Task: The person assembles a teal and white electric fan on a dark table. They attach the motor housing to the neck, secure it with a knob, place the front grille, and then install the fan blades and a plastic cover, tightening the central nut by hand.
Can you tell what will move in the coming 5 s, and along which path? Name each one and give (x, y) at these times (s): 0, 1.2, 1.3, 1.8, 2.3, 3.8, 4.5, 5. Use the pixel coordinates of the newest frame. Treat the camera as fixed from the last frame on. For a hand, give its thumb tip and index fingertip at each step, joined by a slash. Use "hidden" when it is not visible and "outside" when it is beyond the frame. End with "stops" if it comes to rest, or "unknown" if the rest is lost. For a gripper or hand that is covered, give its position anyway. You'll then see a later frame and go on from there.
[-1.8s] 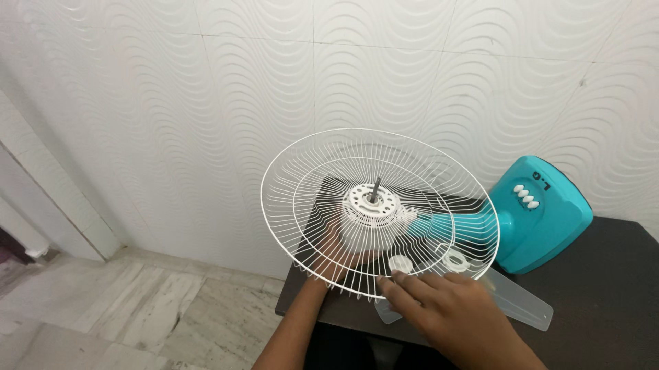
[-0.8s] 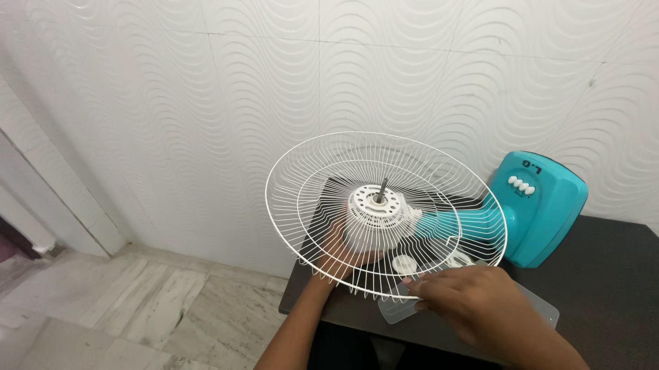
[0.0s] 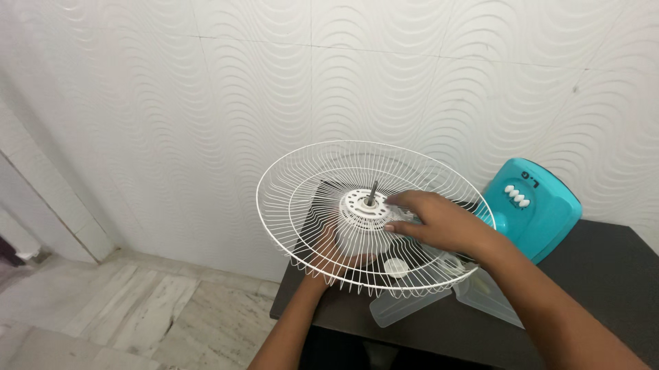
right hand: (386, 229)/(387, 205) (405, 297)/(386, 278) (410, 296)/(387, 275) (411, 295)/(391, 266) (437, 287)/(421, 274) (468, 277)/(472, 222) (434, 264)/(432, 243) (445, 263)/(451, 250)

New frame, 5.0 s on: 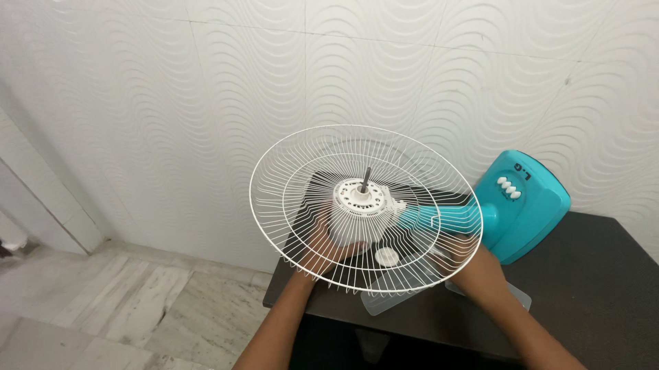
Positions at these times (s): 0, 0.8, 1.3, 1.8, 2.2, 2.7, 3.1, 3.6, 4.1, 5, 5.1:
white plastic ring nut: (440, 252) (402, 143) (368, 182) (372, 187) (373, 186) (373, 186) (372, 187) (373, 190) stops
right hand: (432, 257)/(437, 244) (407, 161)/(408, 145) (375, 198)/(371, 175) (379, 201)/(370, 177) (383, 197)/(372, 174) (382, 195)/(374, 174) (381, 195)/(375, 175) (386, 194)/(376, 177) (381, 191)/(375, 174) (385, 172)/(375, 170) (384, 170)/(373, 172)

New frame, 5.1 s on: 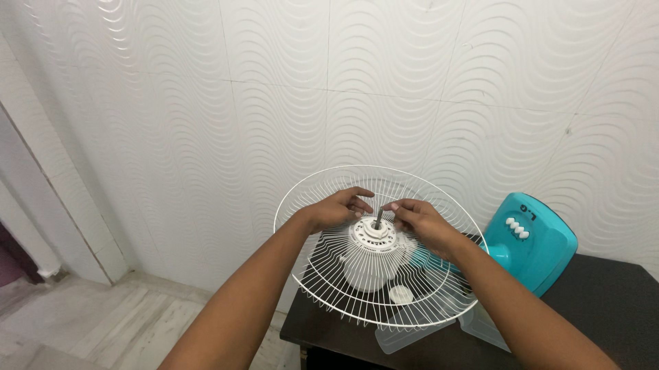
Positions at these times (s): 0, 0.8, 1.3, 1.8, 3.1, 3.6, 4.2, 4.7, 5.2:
left hand: (371, 221)/(375, 193) (371, 227)/(375, 194) (368, 231)/(371, 196) (362, 234)/(371, 197) (365, 226)/(374, 192) (367, 230)/(370, 193) (361, 240)/(371, 195) (363, 233)/(376, 193) (370, 226)/(375, 193)

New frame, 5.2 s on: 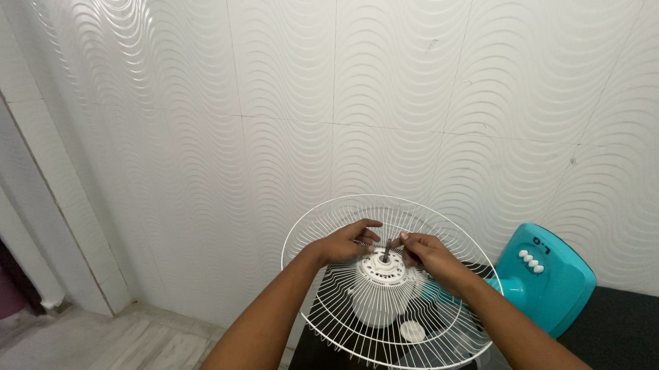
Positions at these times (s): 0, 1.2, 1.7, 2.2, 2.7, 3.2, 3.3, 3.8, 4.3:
left hand: (379, 258)/(383, 223) (380, 276)/(382, 224) (375, 266)/(379, 220) (381, 276)/(379, 221) (381, 273)/(377, 215) (372, 263)/(374, 210) (376, 262)/(373, 212) (384, 272)/(379, 220) (379, 272)/(373, 212)
right hand: (401, 233)/(389, 247) (393, 238)/(383, 248) (387, 235)/(391, 256) (384, 236)/(392, 257) (385, 238)/(372, 250) (386, 233)/(389, 253) (384, 234)/(388, 254) (383, 232)/(391, 256) (387, 231)/(372, 250)

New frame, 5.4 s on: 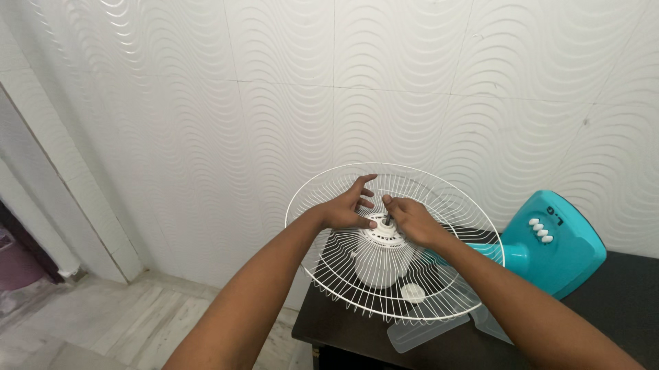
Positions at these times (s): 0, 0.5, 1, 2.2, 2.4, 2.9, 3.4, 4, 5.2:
translucent three-blade propeller: (473, 311) (473, 311) (473, 311) (634, 265) (535, 179) (384, 200) (384, 208) stops
white round blade cap: (413, 293) (413, 293) (413, 293) (413, 293) (413, 293) (413, 293) (413, 293) (413, 293) (407, 306)
left hand: (373, 231)/(374, 176) (368, 238)/(377, 189) (388, 227)/(388, 203) (387, 246)/(382, 238) (383, 282)/(378, 251) (367, 329)/(369, 318) (370, 326)/(368, 320) (365, 321)/(395, 260) (363, 329)/(378, 250)
right hand: (385, 198)/(388, 219) (449, 205)/(442, 213) (511, 317)/(518, 323) outside (566, 194)/(554, 203) (406, 207)/(406, 202) (398, 222)/(400, 201) (394, 228)/(399, 208) (418, 313)/(409, 295)

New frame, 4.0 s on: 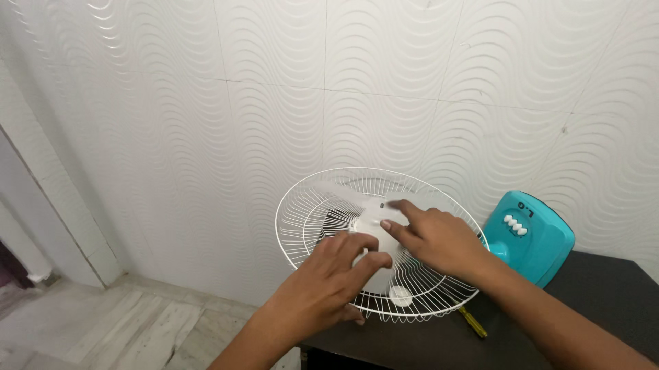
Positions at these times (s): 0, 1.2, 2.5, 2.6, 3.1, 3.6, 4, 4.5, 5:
white round blade cap: (401, 296) (399, 303) (387, 198) (385, 200) (377, 208) (387, 198) (381, 208) stops
left hand: (362, 320)/(392, 259) (359, 328)/(373, 249) (392, 231)/(376, 205) (394, 230)/(376, 200) (393, 231)/(377, 204) (394, 231)/(377, 201) (392, 230)/(378, 200) (391, 232)/(378, 200) (390, 231)/(376, 195)
right hand: (389, 227)/(392, 207) (409, 310)/(401, 292) (393, 197)/(389, 192) (391, 200)/(387, 195) (387, 212)/(376, 206) (389, 197)/(389, 193) (391, 206)/(383, 202) (386, 210)/(387, 197) (390, 198)/(395, 194)

